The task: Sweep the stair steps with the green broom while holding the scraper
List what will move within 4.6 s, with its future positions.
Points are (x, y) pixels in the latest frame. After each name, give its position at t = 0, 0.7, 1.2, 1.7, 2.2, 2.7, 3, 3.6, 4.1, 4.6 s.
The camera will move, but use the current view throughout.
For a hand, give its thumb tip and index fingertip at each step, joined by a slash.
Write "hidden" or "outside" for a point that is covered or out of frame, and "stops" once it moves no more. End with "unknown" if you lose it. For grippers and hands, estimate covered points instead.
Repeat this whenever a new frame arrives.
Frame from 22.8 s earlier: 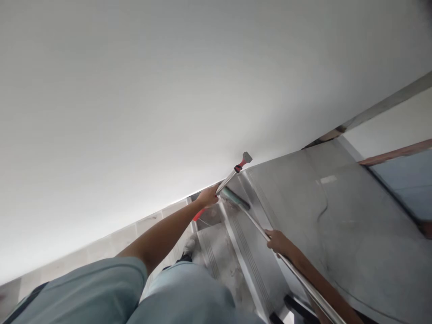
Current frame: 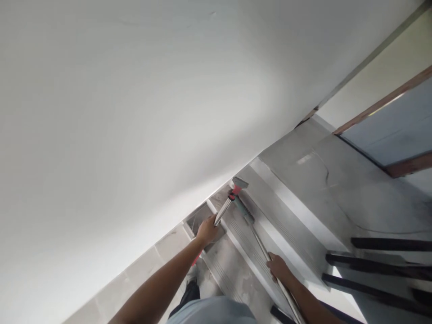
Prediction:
green broom with metal pole: (263, 250) (260, 241) (258, 235) (257, 232) (249, 227) (249, 226) (245, 227) (248, 243) (249, 244) (250, 241)
long-handled gray dustpan: (198, 220) (197, 213) (193, 217) (191, 219) (187, 222) (187, 221) (187, 221) (188, 223) stops

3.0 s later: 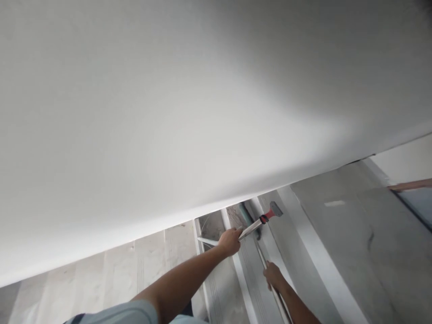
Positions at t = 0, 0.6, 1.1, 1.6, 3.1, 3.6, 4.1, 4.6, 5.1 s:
green broom with metal pole: (263, 260) (261, 280) (263, 282) (264, 278) outside outside (262, 310) (257, 310) (278, 320)
long-handled gray dustpan: (211, 228) (211, 231) (212, 233) (213, 234) (219, 232) stops
right hand: (264, 277)/(263, 273) (269, 303)/(265, 283) (271, 304)/(266, 283) (273, 298)/(268, 279) outside outside/(276, 322) outside/(260, 307) outside/(266, 317) outside/(273, 320)

